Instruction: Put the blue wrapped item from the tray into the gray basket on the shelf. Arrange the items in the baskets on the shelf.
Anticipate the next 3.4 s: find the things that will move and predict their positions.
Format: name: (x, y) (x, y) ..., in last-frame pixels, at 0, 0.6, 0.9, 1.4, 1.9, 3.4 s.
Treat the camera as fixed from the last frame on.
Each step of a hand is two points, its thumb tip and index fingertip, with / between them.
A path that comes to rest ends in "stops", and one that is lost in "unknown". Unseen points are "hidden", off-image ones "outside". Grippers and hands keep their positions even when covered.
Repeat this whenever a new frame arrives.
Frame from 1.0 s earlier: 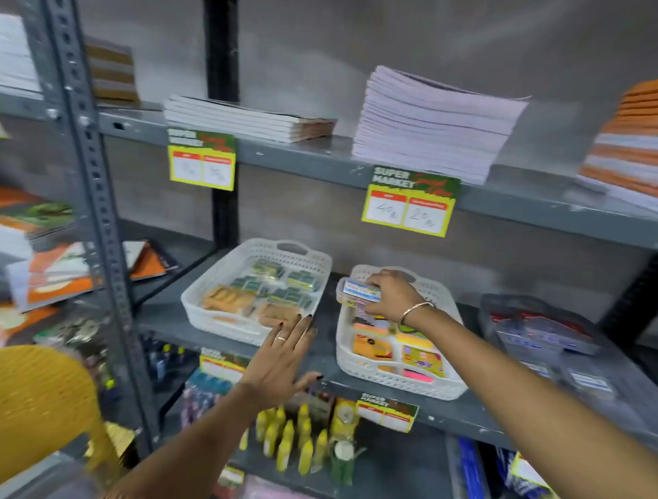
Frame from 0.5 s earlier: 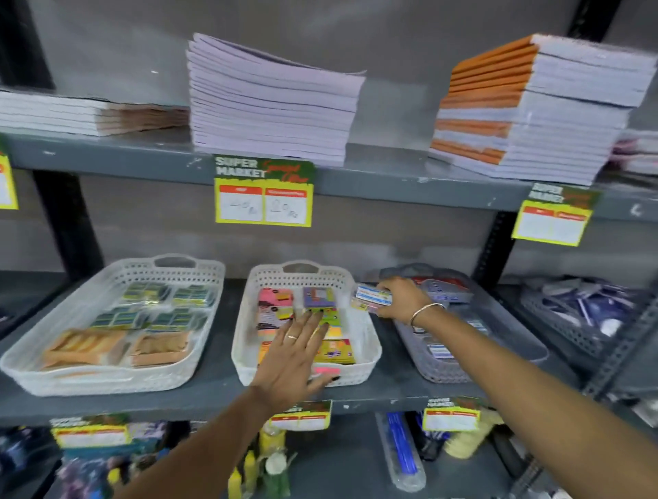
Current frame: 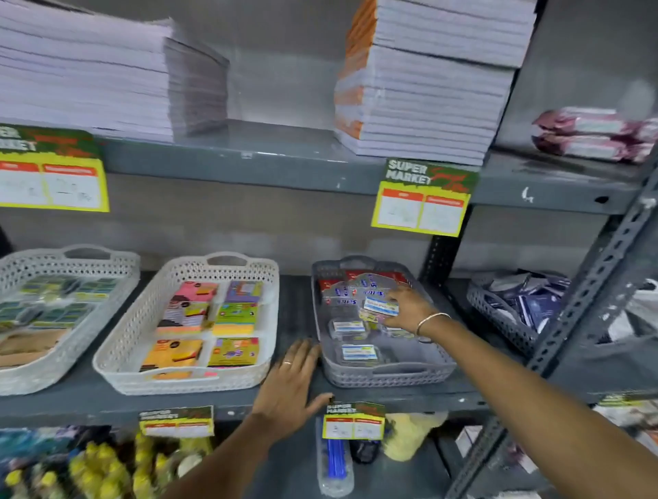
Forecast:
small clear pack with blue and white label: (379, 309) (407, 347) (405, 350) (408, 350) (411, 350) (376, 346)
left hand: (331, 382)/(309, 353) (326, 400)/(304, 373) (327, 391)/(302, 373) (373, 337)/(364, 324) (362, 360)/(359, 336) (165, 346)/(172, 318)
right hand: (378, 320)/(387, 303) (408, 360)/(401, 335) (405, 358)/(395, 333) (409, 361)/(399, 340) (411, 361)/(401, 339) (210, 353)/(217, 316)

